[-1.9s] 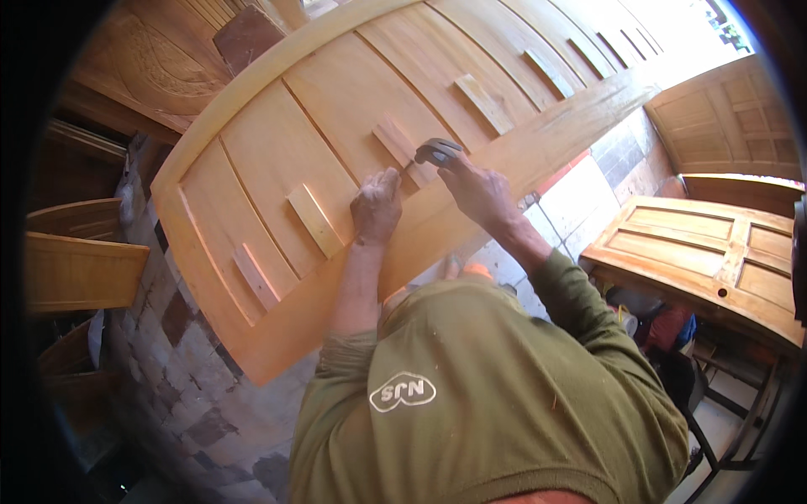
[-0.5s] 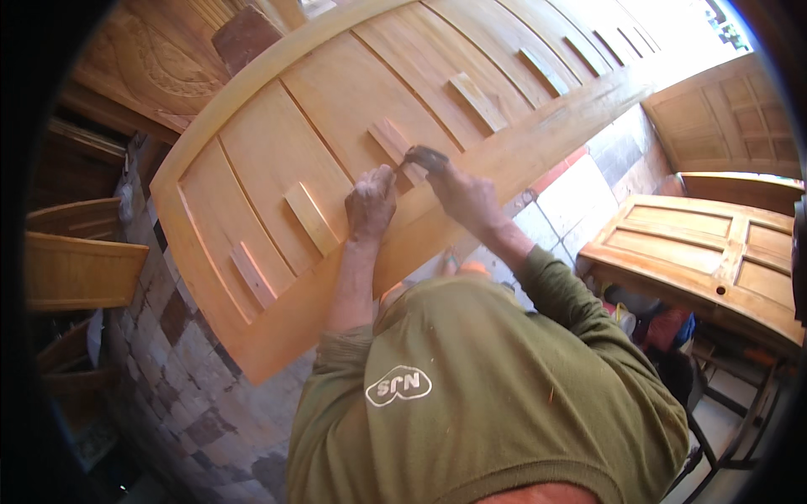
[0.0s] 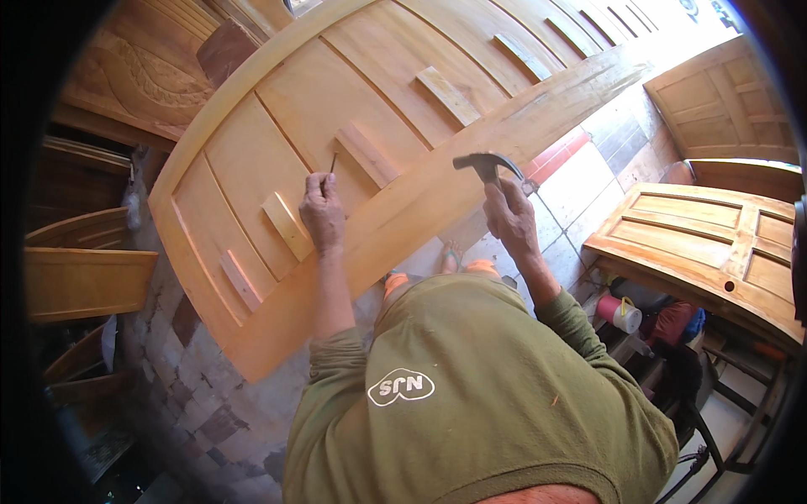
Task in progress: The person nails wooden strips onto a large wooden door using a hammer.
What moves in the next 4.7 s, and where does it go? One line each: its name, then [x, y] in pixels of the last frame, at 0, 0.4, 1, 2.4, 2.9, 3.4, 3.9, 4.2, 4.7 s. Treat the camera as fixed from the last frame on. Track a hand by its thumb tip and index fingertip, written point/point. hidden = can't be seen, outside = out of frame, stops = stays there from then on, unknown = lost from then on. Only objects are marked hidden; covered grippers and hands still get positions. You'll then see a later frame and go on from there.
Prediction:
claw hammer: [489, 174] [505, 178] [530, 162] [484, 95] [479, 98] [503, 95] [488, 95] stops
long metal nail used as a punch: [333, 165] [333, 163] [431, 124] [445, 113] stops
left hand: [330, 174]/[328, 180] [328, 173]/[325, 177] [430, 127]/[426, 130] [437, 123]/[434, 125] [438, 125]/[436, 127] [433, 120]/[428, 124] [436, 120]/[433, 124] stops
right hand: [490, 186]/[486, 184] [501, 198]/[499, 186] [519, 183]/[534, 159] [482, 113]/[485, 97] [481, 120]/[482, 107] [505, 115]/[506, 97] [488, 113]/[490, 100] [482, 112]/[483, 99] [489, 107]/[491, 91]

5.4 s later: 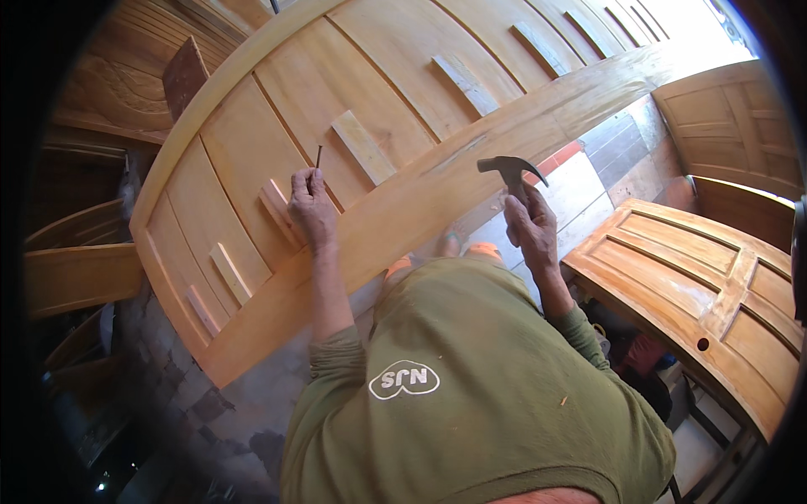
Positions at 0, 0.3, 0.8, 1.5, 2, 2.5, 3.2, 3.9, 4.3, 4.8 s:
claw hammer: [513, 178] [513, 177] [469, 162] [407, 140] [396, 150] [401, 153] [515, 161] [559, 147] [563, 129] [525, 79]
long metal nail used as a punch: [318, 159] [351, 164] [363, 165] [364, 164] [364, 164] [364, 166] [339, 162] [456, 98] stops
left hand: [317, 170]/[316, 174] [336, 173]/[333, 173] [350, 174]/[346, 174] [351, 172]/[350, 177] [353, 174]/[350, 178] [353, 176]/[352, 179] [333, 173]/[330, 176] [447, 106]/[442, 107] stops
right hand: [508, 199]/[508, 181] [513, 202]/[516, 178] [469, 188]/[473, 163] [404, 165]/[412, 153] [399, 175]/[405, 161] [392, 174]/[396, 152] [501, 191]/[508, 168] [555, 167]/[561, 148] [563, 149]/[564, 128] [526, 99]/[528, 85]

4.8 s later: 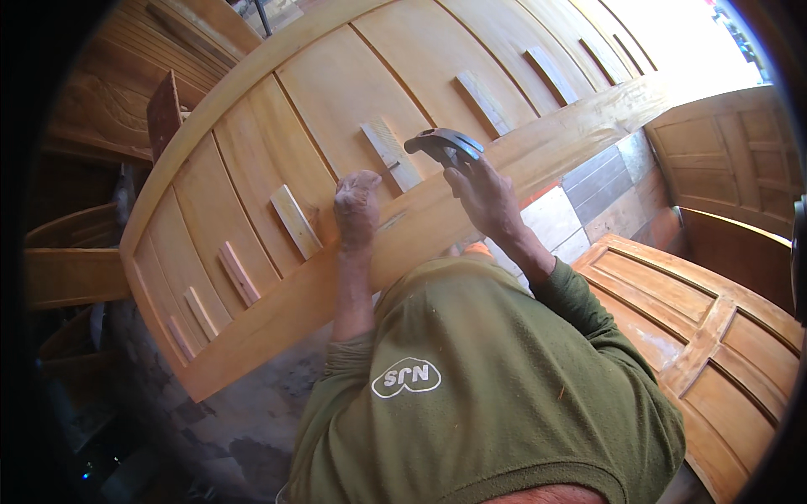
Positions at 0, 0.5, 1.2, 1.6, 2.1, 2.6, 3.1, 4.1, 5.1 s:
claw hammer: [449, 150] [422, 156] [481, 152] [541, 198] [568, 155] [558, 144] [512, 110] stops
long metal nail used as a punch: [390, 169] [391, 168] [369, 168] [436, 158] [471, 119] [474, 118] stops
left hand: [377, 178]/[374, 178] [378, 177]/[377, 181] [368, 175]/[365, 177] [424, 164]/[420, 164] [459, 123]/[455, 125] [464, 124]/[459, 124] [465, 125]/[462, 128] stops
right hand: [446, 175]/[454, 155] [426, 176]/[428, 157] [482, 174]/[485, 159] [540, 213]/[537, 202] [571, 173]/[568, 160] [561, 161]/[560, 147] [517, 128]/[520, 117] [521, 123]/[521, 109] [519, 122]/[522, 108]

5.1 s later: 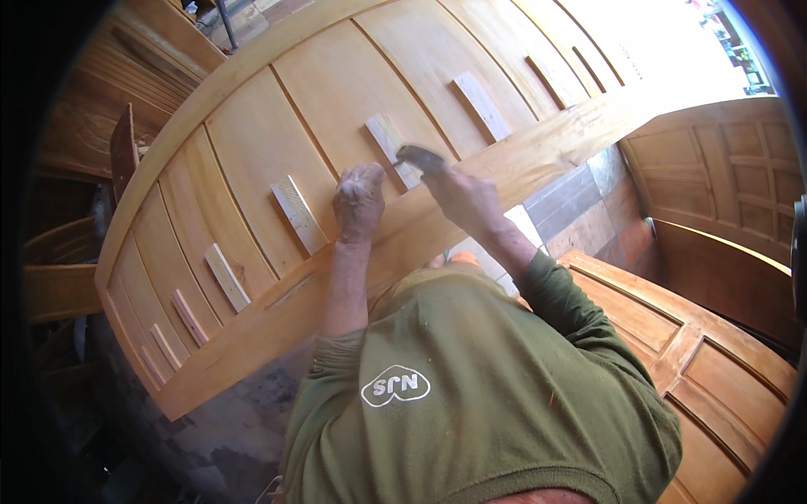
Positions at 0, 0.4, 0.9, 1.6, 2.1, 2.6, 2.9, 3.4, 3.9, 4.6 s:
claw hammer: [426, 161] [499, 149] [553, 182] [564, 153] [524, 114] [512, 108] [509, 113] [563, 136] [598, 137] [595, 101]
long metal nail used as a punch: [392, 168] [379, 160] [424, 147] [466, 124] [471, 122] [471, 123] [473, 125] [462, 118] [541, 87] [533, 92]
left hand: [378, 173]/[378, 179] [370, 170]/[368, 172] [413, 156]/[408, 157] [457, 131]/[452, 132] [460, 129]/[458, 132] [461, 130]/[460, 135] [464, 130]/[461, 133] [457, 127]/[454, 129] [535, 91]/[530, 92] [527, 96]/[524, 96]
right hand: [429, 172]/[432, 157] [498, 169]/[495, 160] [553, 199]/[547, 190] [568, 171]/[563, 161] [525, 133]/[526, 121] [516, 128]/[518, 115] [511, 133]/[515, 127] [566, 150]/[561, 144] [602, 151]/[597, 143] [601, 115]/[596, 107]

